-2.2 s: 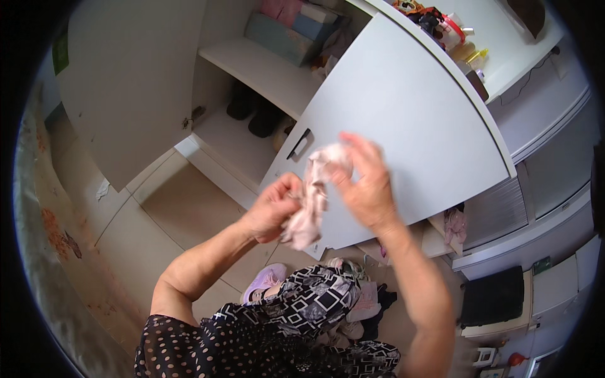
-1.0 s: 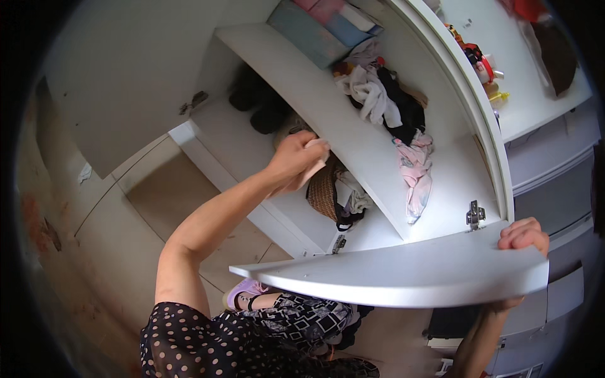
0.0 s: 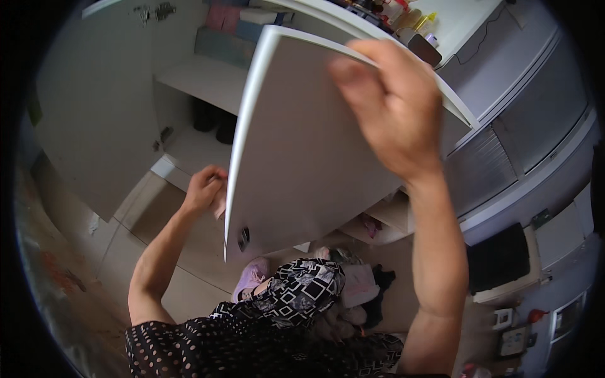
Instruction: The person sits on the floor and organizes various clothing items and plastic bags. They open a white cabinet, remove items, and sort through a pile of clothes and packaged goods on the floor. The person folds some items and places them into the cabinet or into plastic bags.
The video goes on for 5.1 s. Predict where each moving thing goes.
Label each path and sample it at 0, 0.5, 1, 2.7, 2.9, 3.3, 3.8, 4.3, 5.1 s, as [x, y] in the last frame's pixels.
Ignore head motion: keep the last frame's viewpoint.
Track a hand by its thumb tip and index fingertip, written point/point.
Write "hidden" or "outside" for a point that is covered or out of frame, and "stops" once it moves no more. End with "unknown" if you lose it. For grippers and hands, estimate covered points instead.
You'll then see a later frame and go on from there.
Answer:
pale pink bunched socks: [220, 199] [147, 177] [255, 157] [330, 111] [325, 138] [257, 167] [217, 177] [258, 203] [339, 249]
white cabinet door with black handle: [321, 151] [329, 153] [349, 205] hidden [424, 205] [379, 244] [335, 153] [351, 149] [339, 188]
left hand: [215, 181]/[221, 178] [141, 166]/[143, 161] [247, 141]/[251, 139] [335, 106]/[342, 99] [323, 129]/[328, 122] [249, 143]/[256, 143] [194, 164]/[201, 153] [229, 189]/[235, 184] [337, 241]/[342, 236]
right hand: [324, 72]/[348, 64] [284, 30]/[315, 30] [448, 152]/[419, 127] unknown

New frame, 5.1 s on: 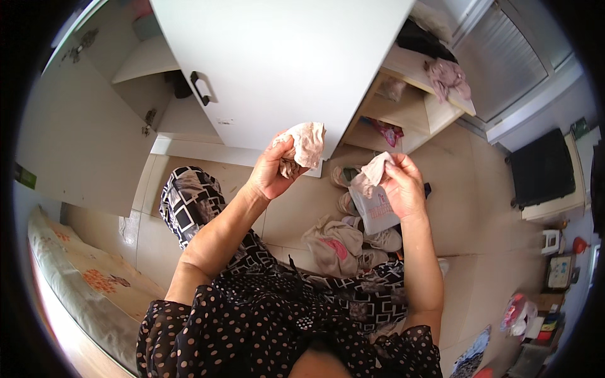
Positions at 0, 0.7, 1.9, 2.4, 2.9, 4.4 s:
pale pink bunched socks: [302, 148] [388, 189] [397, 193] [372, 205] [391, 198] [354, 200]
left hand: [291, 137]/[304, 132] [375, 176]/[384, 182] [351, 180]/[356, 175] [363, 193]/[371, 189] [334, 173]/[337, 169] [343, 189]/[345, 188]
right hand: [389, 162]/[388, 156] [372, 211]/[377, 208] [403, 198]/[409, 191] [381, 203]/[380, 191] [397, 201]/[399, 185] [357, 212]/[358, 206]

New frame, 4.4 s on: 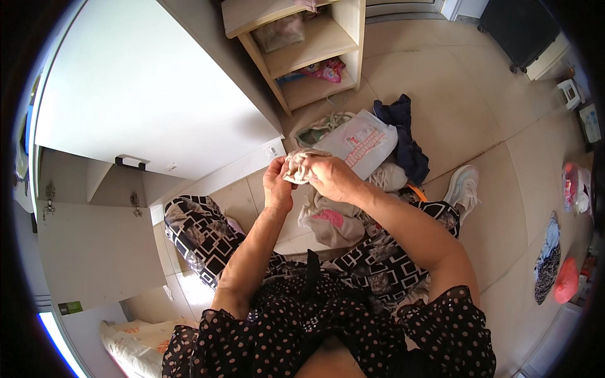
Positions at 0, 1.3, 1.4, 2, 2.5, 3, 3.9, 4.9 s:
pale pink bunched socks: [302, 165] [290, 162] [290, 162] [302, 146] [261, 169] [155, 206] [431, 258] hidden
left hand: [288, 160]/[291, 158] [279, 157]/[280, 153] [283, 155]/[284, 152] [286, 163]/[282, 151] [244, 157]/[252, 151] [151, 199]/[159, 190] [313, 194]/[314, 184] [329, 137]/[338, 136]
right hand: [307, 177]/[303, 170] [306, 164]/[297, 157] [303, 172]/[295, 168] [308, 143]/[302, 136] [298, 179]/[282, 155] [308, 207]/[303, 191] [424, 264]/[427, 258] [399, 184]/[398, 151]

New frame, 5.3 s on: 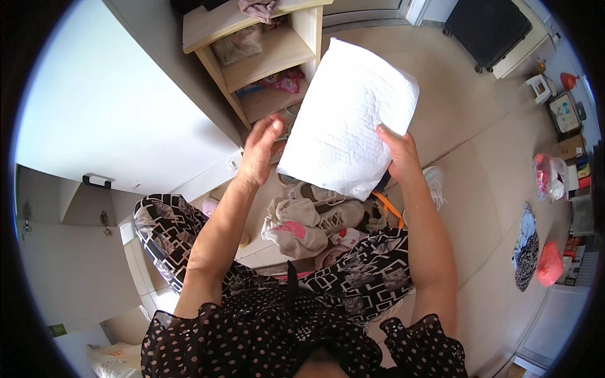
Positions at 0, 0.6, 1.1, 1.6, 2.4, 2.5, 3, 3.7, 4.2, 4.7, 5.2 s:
white padded mailer bag: [348, 118] [348, 134] [313, 122] [300, 120] [293, 139] [296, 139] [314, 143] [321, 149] [331, 147] [341, 141] [341, 144]
left hand: [277, 121]/[283, 117] [290, 138]/[290, 128] [266, 138]/[283, 125] [286, 141]/[289, 130] [274, 150]/[277, 139] [276, 149]/[278, 138] [274, 157]/[278, 149] [312, 156]/[295, 146] [294, 166]/[294, 162] [299, 156]/[302, 153] [302, 166]/[299, 151]
right hand: [378, 127]/[376, 120] [420, 122]/[391, 114] [373, 135]/[366, 112] [354, 140]/[364, 106] [342, 147]/[342, 132] [343, 147]/[342, 135] [382, 129]/[382, 124] [341, 150]/[341, 149] [367, 128]/[372, 126] [384, 116]/[379, 118] [381, 117]/[377, 116]

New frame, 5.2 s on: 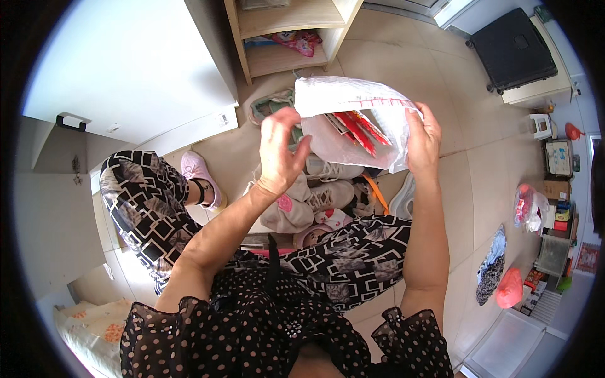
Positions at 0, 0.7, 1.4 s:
white padded mailer bag: [354, 123] [346, 125] [372, 126]
left hand: [305, 137]/[307, 120] [316, 158]/[330, 149] [338, 124]/[343, 111]
right hand: [408, 108]/[401, 104] [400, 109]/[396, 103] [419, 109]/[413, 100]

